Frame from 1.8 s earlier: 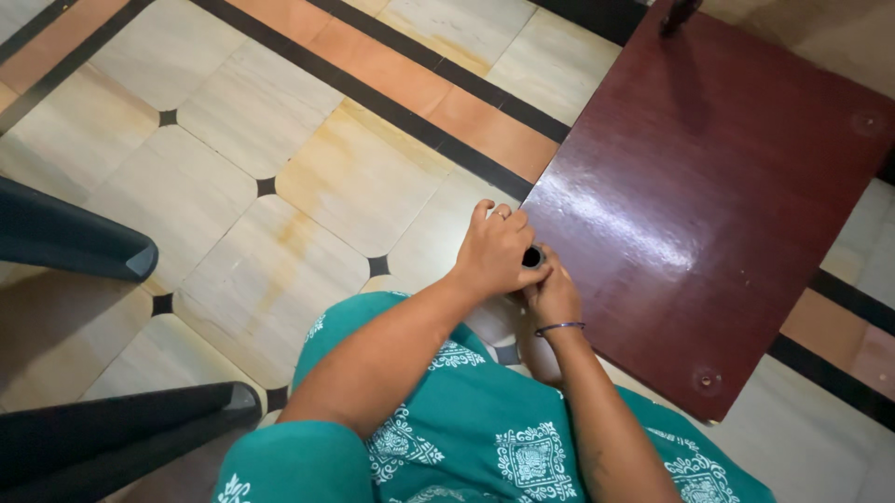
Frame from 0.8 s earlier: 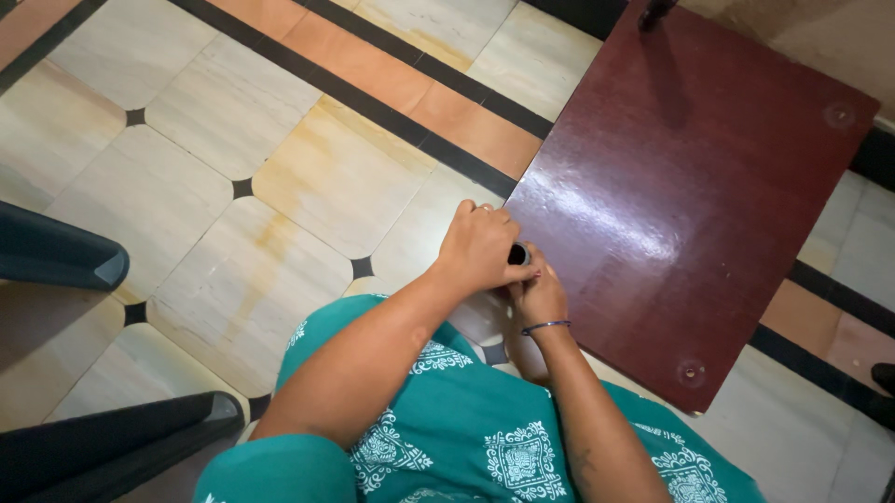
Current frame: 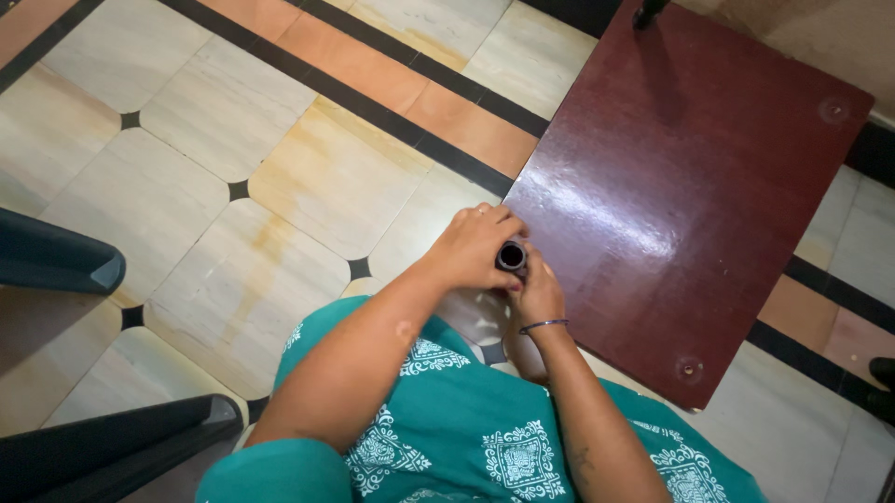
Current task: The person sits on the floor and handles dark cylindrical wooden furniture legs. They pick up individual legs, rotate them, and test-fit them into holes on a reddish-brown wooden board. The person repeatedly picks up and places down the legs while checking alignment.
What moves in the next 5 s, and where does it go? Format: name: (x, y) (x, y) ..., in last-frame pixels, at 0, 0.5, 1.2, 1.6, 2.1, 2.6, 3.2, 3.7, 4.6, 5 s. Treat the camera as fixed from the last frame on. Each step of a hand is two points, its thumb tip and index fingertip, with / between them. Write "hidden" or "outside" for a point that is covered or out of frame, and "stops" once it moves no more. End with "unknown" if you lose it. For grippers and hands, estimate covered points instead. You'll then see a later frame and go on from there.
short black threaded leg cap: (512, 256) (511, 254) (509, 258) (511, 256) (512, 255) (510, 254) (509, 257) (508, 250) (518, 247) (527, 242)
left hand: (515, 286)/(521, 237) (513, 284)/(510, 239) (511, 289)/(521, 239) (508, 285)/(504, 244) (520, 285)/(511, 244) (512, 278)/(514, 243) (512, 281)/(525, 238) (534, 244)/(501, 241) (506, 257)/(514, 229) (521, 260)/(523, 227)

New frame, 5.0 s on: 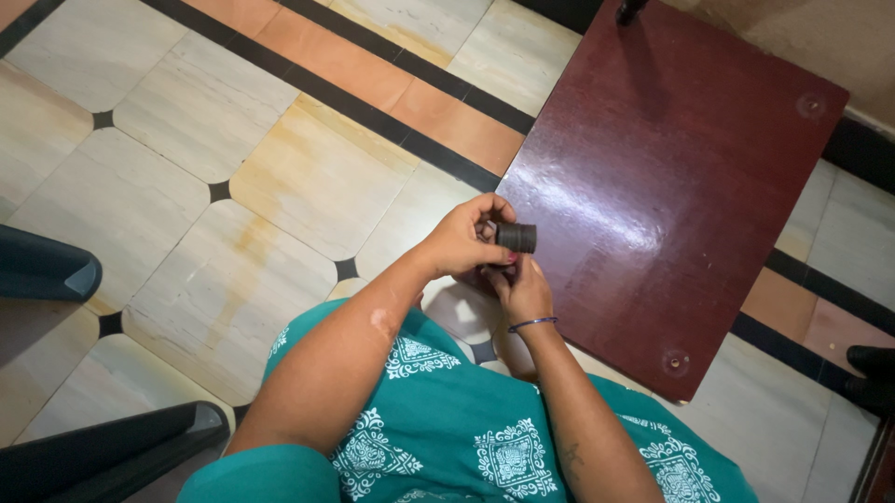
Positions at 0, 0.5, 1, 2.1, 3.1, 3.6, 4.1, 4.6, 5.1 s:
short black threaded leg cap: (516, 238) (510, 237) (520, 233) (856, 354) hidden hidden hidden hidden hidden
black turned furniture leg: (502, 267) (502, 262) (502, 261) (498, 263) (467, 254) (470, 256) (492, 260) (502, 256) (505, 261)
left hand: (511, 255)/(512, 222) (510, 216)/(506, 228) (519, 243)/(514, 214) (502, 275)/(499, 240) (458, 263)/(461, 231) (464, 266)/(467, 233) (492, 283)/(483, 249) (514, 278)/(491, 245) (519, 276)/(498, 252)
right hand: (488, 271)/(507, 251) (490, 271)/(510, 242) (494, 274)/(515, 243) (867, 367)/(888, 362) outside outside (884, 430)/outside (602, 338)/(618, 299) (502, 328)/(522, 274)

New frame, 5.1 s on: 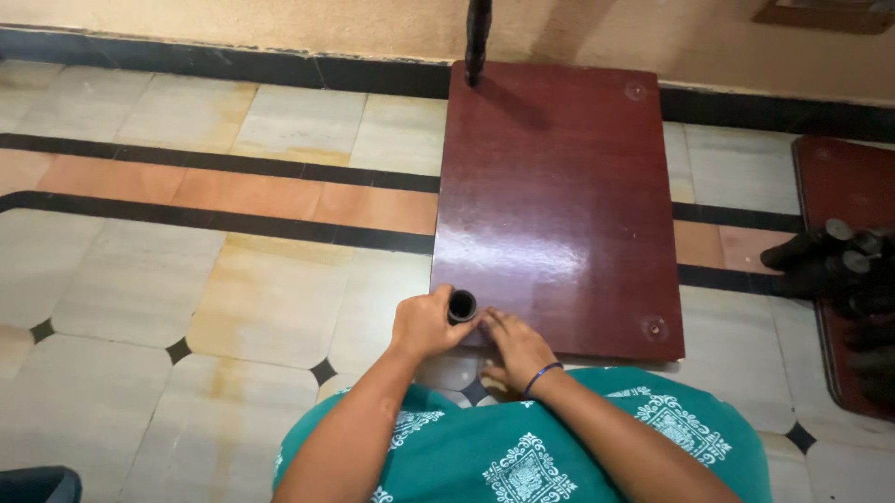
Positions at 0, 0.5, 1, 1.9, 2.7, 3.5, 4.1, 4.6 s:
black turned furniture leg: (460, 309) (467, 314) (462, 303) (499, 314) (575, 284) (714, 270) (627, 252) (661, 263)
reddish-brown wooden board with long black post: (557, 210) (557, 210) (557, 210) (545, 204) (545, 205) (570, 180) (570, 172) (576, 164)
left hand: (479, 317)/(451, 303) (486, 322)/(459, 307) (481, 308)/(457, 299) (504, 323)/(490, 300) (585, 300)/(569, 273) (702, 296)/(703, 245) (576, 274)/(553, 240) (592, 295)/(558, 204)
right hand: (485, 371)/(481, 313) (491, 340)/(482, 314) (489, 340)/(476, 308) (471, 343)/(464, 308) (499, 339)/(496, 311) (535, 327)/(539, 291) (559, 307)/(583, 262) (565, 299)/(577, 293)

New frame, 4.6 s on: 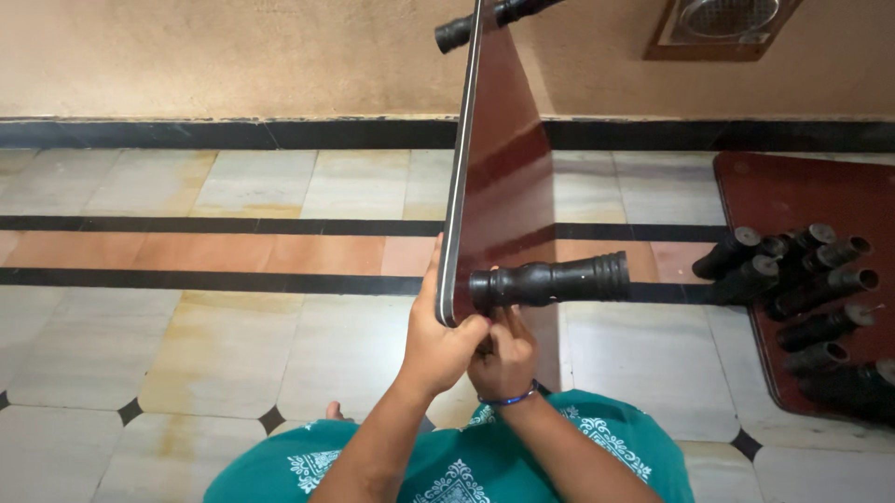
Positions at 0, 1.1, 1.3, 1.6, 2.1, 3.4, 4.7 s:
black turned furniture leg: (550, 282) (602, 313) (604, 313) (592, 319) (602, 306) (546, 293) (608, 275)
reddish-brown wooden board with long black post: (501, 196) (497, 170) (497, 170) (493, 172) (483, 182) (463, 176) (493, 174)
left hand: (481, 316)/(444, 233) (529, 343)/(539, 314) (529, 344)/(532, 321) (521, 342)/(518, 320) (509, 345)/(456, 252) (443, 306)/(407, 256) (528, 305)/(494, 250)
right hand: (473, 322)/(482, 316) (458, 357)/(478, 337) (462, 353)/(479, 325) (472, 343)/(478, 310) (498, 337)/(465, 329) (607, 286)/(592, 277) (685, 262)/(638, 249)

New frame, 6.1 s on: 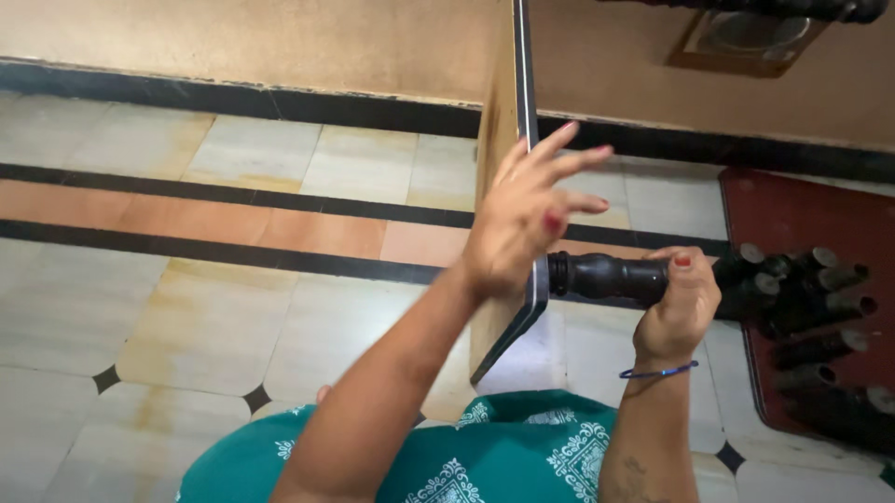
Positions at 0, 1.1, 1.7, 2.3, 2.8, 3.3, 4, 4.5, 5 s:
black turned furniture leg: (615, 278) (638, 280) (627, 283) (589, 279) (577, 280) (586, 274) stops
reddish-brown wooden board with long black post: (505, 182) (489, 187) (497, 196) (496, 195) (485, 193) (486, 193) (493, 190) stops
left hand: (550, 210)/(580, 221) (551, 176)/(547, 208) (540, 174)/(538, 208) (506, 172)/(510, 211) (487, 170)/(495, 210) (499, 182)/(497, 213) (506, 181)/(503, 211) stops
right hand: (686, 259)/(653, 265) (707, 271)/(658, 263) (676, 315)/(664, 264) (671, 279)/(646, 261) (641, 318)/(648, 262) (657, 290)/(648, 252) (666, 283)/(656, 242) (658, 291)/(672, 247) (656, 303)/(670, 252)

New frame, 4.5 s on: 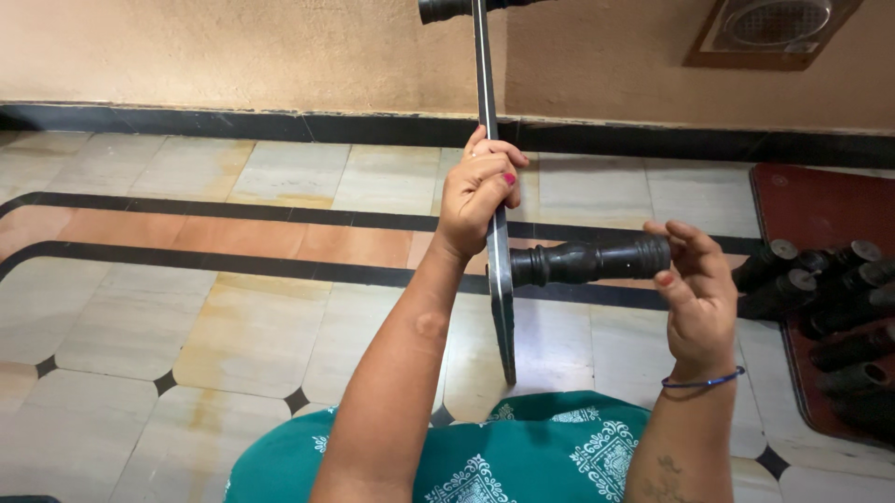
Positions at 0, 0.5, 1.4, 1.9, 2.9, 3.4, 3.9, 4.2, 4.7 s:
left hand: (502, 176)/(503, 205) (502, 176)/(505, 207) (505, 177)/(506, 206) (504, 177)/(505, 207) (502, 177)/(513, 206) (490, 209)/(515, 228) (490, 200)/(512, 226) stops
right hand: (658, 274)/(670, 232) (654, 285)/(668, 236) (660, 270)/(665, 232) (656, 273)/(662, 231) (664, 275)/(660, 231) (663, 276)/(656, 235) (650, 291)/(666, 245) (660, 274)/(653, 239) (673, 279)/(653, 237)

